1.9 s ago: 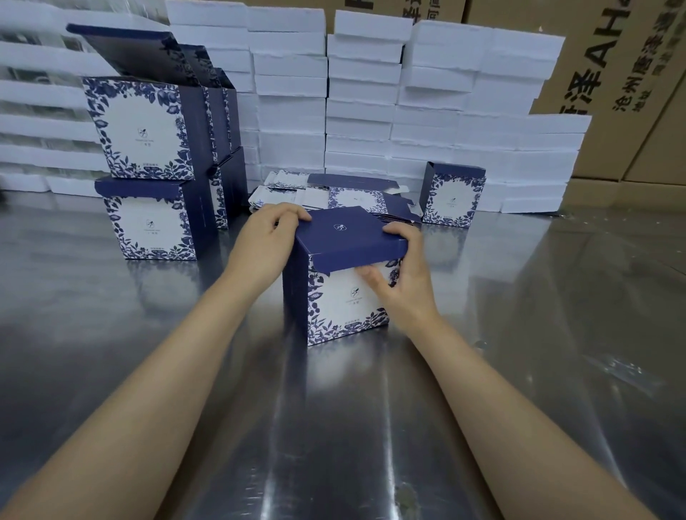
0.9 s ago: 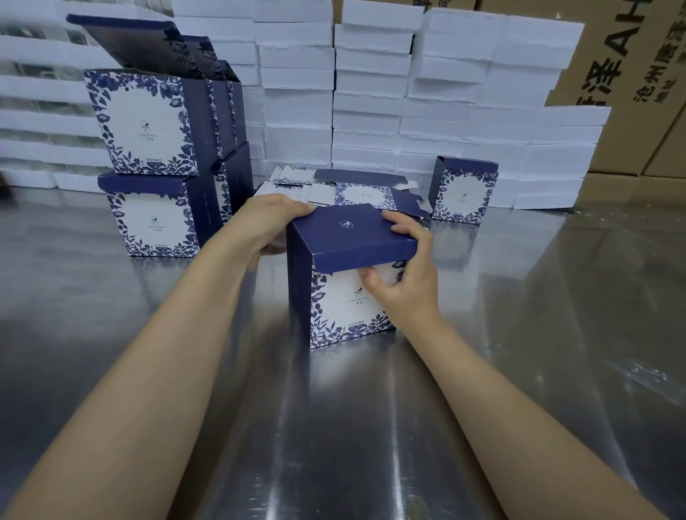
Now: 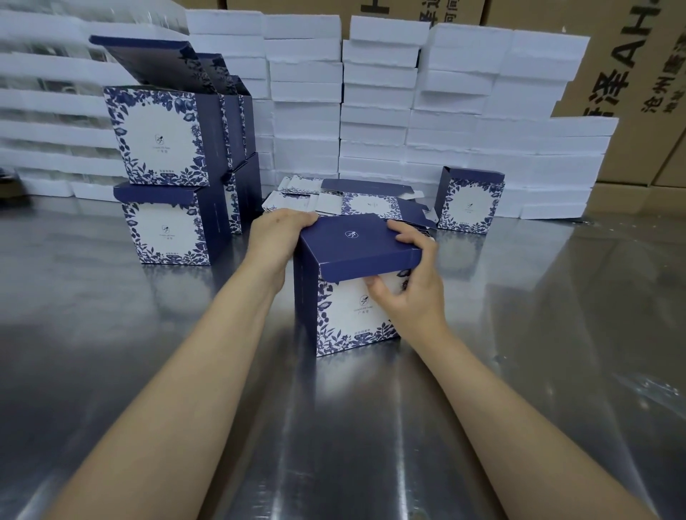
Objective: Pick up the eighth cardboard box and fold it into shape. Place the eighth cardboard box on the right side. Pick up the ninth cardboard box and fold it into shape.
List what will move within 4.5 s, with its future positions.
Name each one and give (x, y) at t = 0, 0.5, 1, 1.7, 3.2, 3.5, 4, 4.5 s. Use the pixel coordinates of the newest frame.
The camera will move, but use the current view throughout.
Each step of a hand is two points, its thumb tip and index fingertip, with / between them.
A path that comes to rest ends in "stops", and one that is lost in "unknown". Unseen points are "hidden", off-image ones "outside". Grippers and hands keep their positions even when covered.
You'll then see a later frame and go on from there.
navy floral cardboard box: (353, 284) (384, 259) (412, 260) (493, 226) (479, 214) stops
navy floral cardboard box: (360, 201) (360, 201) (360, 201) (360, 201) (360, 201) (341, 199) (347, 191) (401, 106)
left hand: (314, 215)/(314, 219) (334, 245)/(337, 234) (386, 267)/(377, 215) (437, 243)/(464, 202) (309, 268)/(330, 265) (312, 269)/(334, 269) (316, 271)/(338, 272) (312, 254)/(328, 252)
right hand: (365, 268)/(399, 227) (402, 248)/(430, 222) (446, 242)/(449, 225) (524, 216)/(536, 195) (354, 254)/(355, 228) (365, 241)/(368, 218) (367, 234)/(369, 203) (433, 131)/(450, 96)

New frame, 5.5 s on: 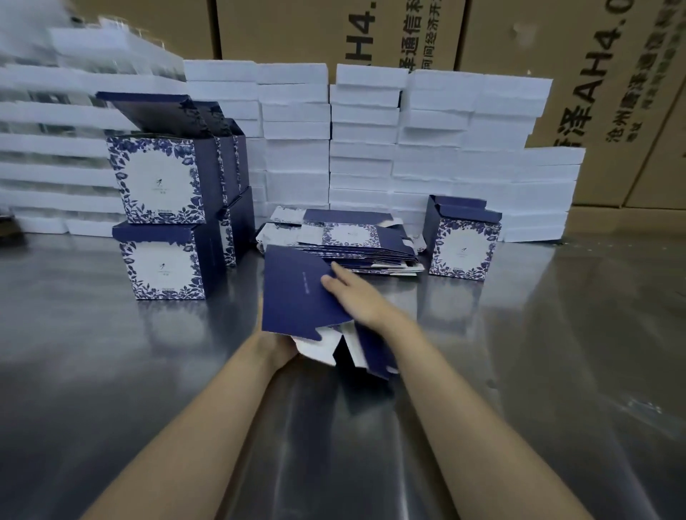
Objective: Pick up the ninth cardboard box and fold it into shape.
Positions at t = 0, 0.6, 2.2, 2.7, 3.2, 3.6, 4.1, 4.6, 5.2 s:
navy floral cardboard box: (319, 306) (326, 339) (376, 293) (383, 283) (360, 250) (302, 243) (334, 289) (335, 276) (328, 269)
left hand: (284, 274)/(316, 273) (299, 283)/(321, 267) (291, 322)/(321, 288) (336, 351)/(339, 256) (314, 307)/(315, 239) (250, 283)/(268, 241) (289, 257)/(286, 247) (280, 261)/(285, 273) (274, 259)/(281, 264)
right hand: (321, 278)/(326, 265) (326, 310)/(331, 291) unknown

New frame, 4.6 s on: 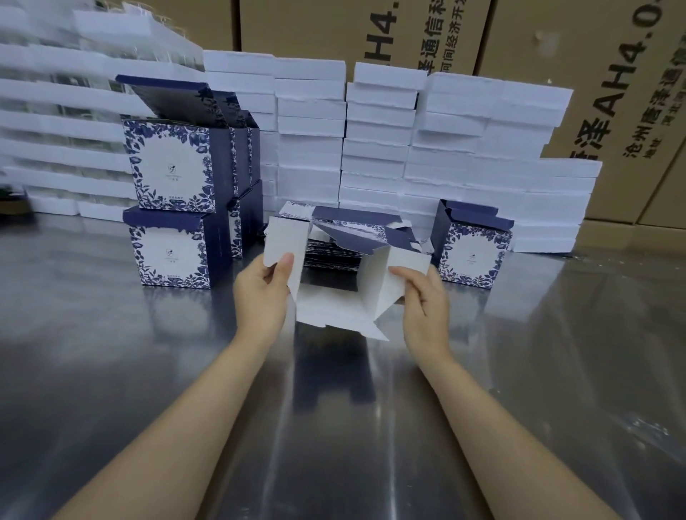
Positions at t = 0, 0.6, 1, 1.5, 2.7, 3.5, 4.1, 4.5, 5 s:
navy floral cardboard box: (341, 273) (335, 266) (336, 270) (361, 264) (381, 274) (361, 238) (358, 274) (345, 273) (351, 269)
left hand: (287, 254)/(292, 267) (281, 252)/(288, 257) (301, 276)/(297, 264) (316, 295)/(338, 245) (346, 318)/(359, 268) (305, 296)/(316, 232) (321, 296)/(325, 276) (277, 271)/(265, 264) (330, 265)/(288, 241)
right hand: (409, 280)/(389, 270) (357, 293)/(379, 254) (372, 295)/(357, 256) (410, 283)/(383, 253) (386, 275)/(418, 233) (402, 278)/(399, 260) (395, 294)/(395, 268) (412, 275)/(405, 276) (386, 299)/(387, 268)

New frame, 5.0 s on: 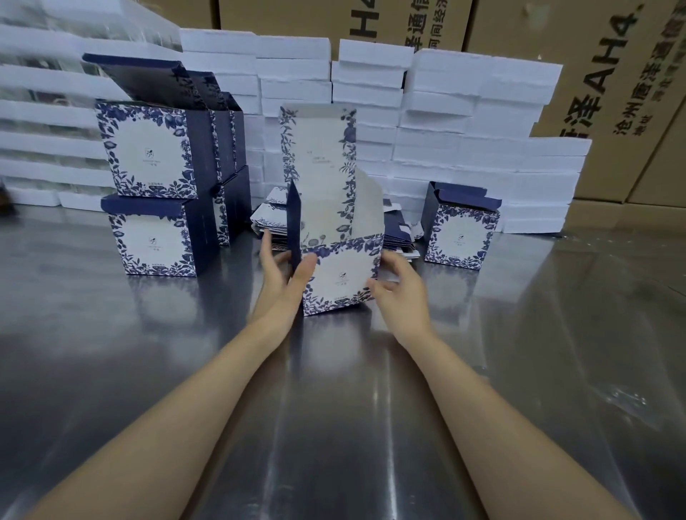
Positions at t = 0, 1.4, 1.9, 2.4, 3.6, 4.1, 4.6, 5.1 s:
navy floral cardboard box: (337, 252) (338, 262) (351, 282) (355, 290) (364, 296) (358, 285) (358, 283) (354, 280)
left hand: (313, 248)/(272, 226) (291, 238)/(294, 232) (305, 245)/(311, 215) (319, 247)/(312, 218) (316, 244)/(320, 273) (311, 246)/(316, 269) (309, 243)/(330, 264) (302, 238)/(325, 232)
right hand: (373, 282)/(373, 251) (445, 225)/(416, 216) (396, 231)/(406, 207) (438, 205)/(423, 221) (385, 255)/(382, 215) (389, 262)/(371, 232) (383, 244)/(385, 226) (398, 235)/(396, 226)

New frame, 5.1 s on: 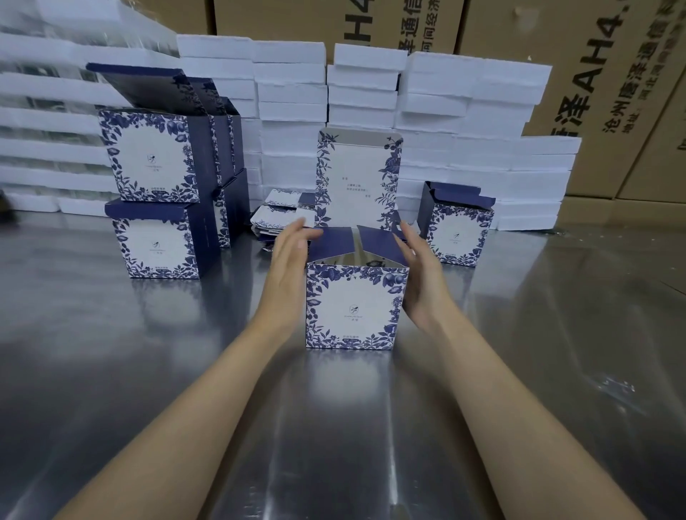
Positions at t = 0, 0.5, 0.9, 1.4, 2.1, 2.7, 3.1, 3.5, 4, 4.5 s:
navy floral cardboard box: (355, 279) (359, 282) (360, 280) (360, 285) (342, 289) (340, 291) (336, 289) (333, 286) (327, 291) (338, 287)
left hand: (304, 239)/(326, 232) (308, 246)/(320, 266) (319, 246)/(333, 226) (343, 267)/(344, 249) (317, 231)/(318, 236) (334, 240)/(336, 234) (344, 244)/(335, 241) (332, 237)/(330, 242) (314, 227)/(311, 215) (317, 219)/(314, 212)
right hand: (396, 234)/(394, 226) (394, 256)/(386, 225) (390, 241)/(399, 208) (410, 230)/(389, 231) (367, 225)/(374, 232) (353, 239)/(355, 237) (362, 238)/(363, 232) (364, 237)/(367, 228) (369, 229)/(370, 231) (380, 220)/(387, 215)

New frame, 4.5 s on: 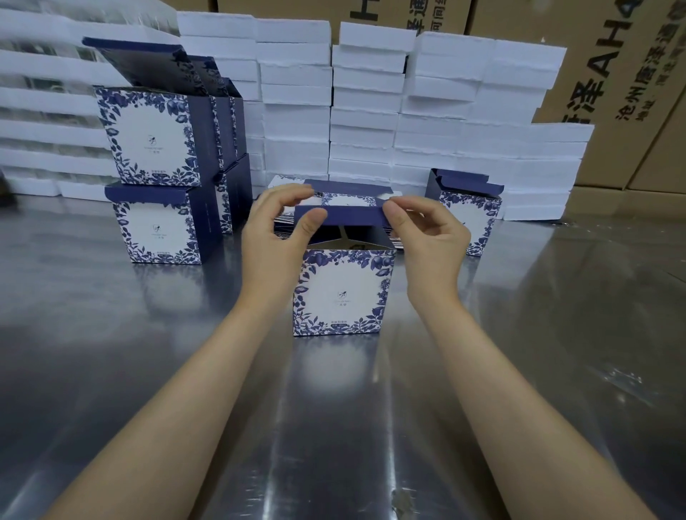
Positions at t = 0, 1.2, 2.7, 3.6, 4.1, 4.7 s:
navy floral cardboard box: (342, 273) (360, 268) (354, 267) (354, 266) (351, 265) (334, 268)
left hand: (321, 203)/(318, 196) (377, 265)/(359, 222) (338, 237)/(348, 235) (329, 235)/(343, 236) (329, 234)/(330, 242) (287, 219)/(297, 213)
right hand: (386, 205)/(394, 200) (347, 242)/(354, 231) (378, 236)/(377, 239) (387, 239)/(384, 235) (389, 234)/(388, 234) (374, 246)/(366, 238)

